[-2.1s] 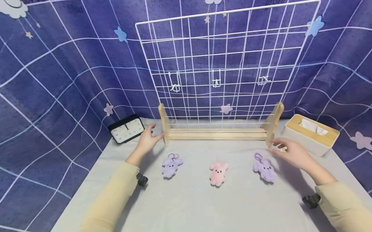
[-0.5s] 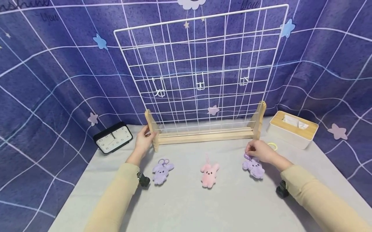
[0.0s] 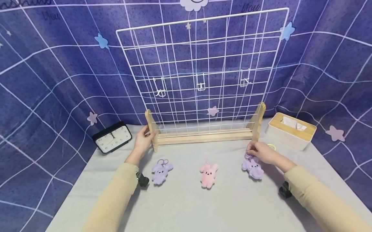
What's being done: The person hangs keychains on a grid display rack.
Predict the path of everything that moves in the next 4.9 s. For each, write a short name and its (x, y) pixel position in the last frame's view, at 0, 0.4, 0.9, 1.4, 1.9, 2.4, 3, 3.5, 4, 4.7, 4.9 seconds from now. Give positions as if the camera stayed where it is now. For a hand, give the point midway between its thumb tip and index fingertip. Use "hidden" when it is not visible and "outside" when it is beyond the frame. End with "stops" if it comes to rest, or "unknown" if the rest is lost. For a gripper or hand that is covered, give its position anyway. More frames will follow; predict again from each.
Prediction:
purple plush bunny keychain: (253, 168) (253, 169) (253, 166) (251, 144) (249, 120) (247, 110) (247, 105) (245, 104) stops
right hand: (243, 152) (245, 151) (247, 145) (248, 128) (249, 101) (248, 87) (248, 80) (246, 81) (245, 79) (237, 107) (218, 132)

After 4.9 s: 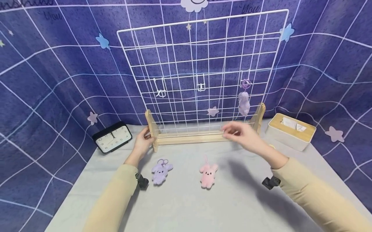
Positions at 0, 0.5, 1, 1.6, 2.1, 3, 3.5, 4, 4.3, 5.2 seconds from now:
pink plush bunny keychain: (208, 175) (208, 175) (208, 175) (208, 176) (208, 175) (209, 175) (209, 172) (204, 158) (201, 154) (199, 132)
right hand: (218, 133) (207, 150) (202, 154) (201, 155) (202, 154) (200, 150) (199, 147) (197, 141) (196, 134) (194, 111)

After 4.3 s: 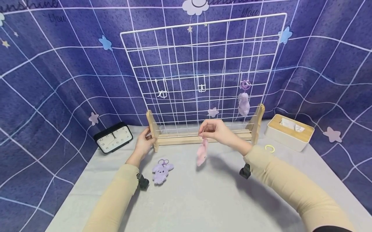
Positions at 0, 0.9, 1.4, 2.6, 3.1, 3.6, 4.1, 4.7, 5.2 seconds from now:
pink plush bunny keychain: (202, 153) (200, 132) (202, 122) (203, 111) stops
right hand: (196, 134) (195, 112) (198, 97) (201, 86) (201, 86) (202, 85) (200, 87) (205, 90) (196, 106)

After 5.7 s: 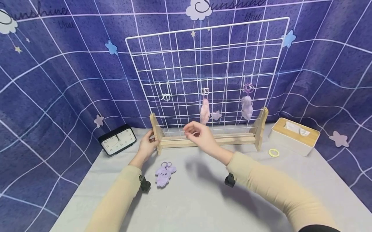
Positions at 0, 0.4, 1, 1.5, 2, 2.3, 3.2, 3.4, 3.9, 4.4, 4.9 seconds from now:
purple plush bunny keychain: (164, 175) (164, 175) (164, 175) (164, 175) (163, 174) (164, 175) (165, 177) (165, 177) (163, 176) (168, 166) (169, 151)
right hand: (181, 132) (172, 146) (164, 161) (160, 162) (160, 165) (161, 166) (160, 164) (161, 162) (161, 157) (163, 148) (165, 134)

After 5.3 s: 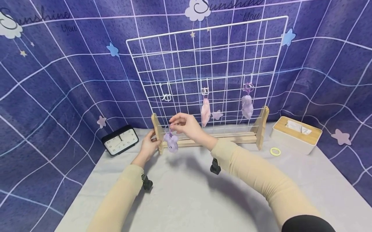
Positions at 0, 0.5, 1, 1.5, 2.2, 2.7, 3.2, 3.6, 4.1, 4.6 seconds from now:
purple plush bunny keychain: (171, 142) (169, 134) (166, 127) (167, 121) (167, 117) (167, 115) stops
right hand: (166, 125) (164, 116) (164, 109) (164, 103) (164, 101) (165, 100) (166, 98) (166, 98) (169, 98) (173, 103)

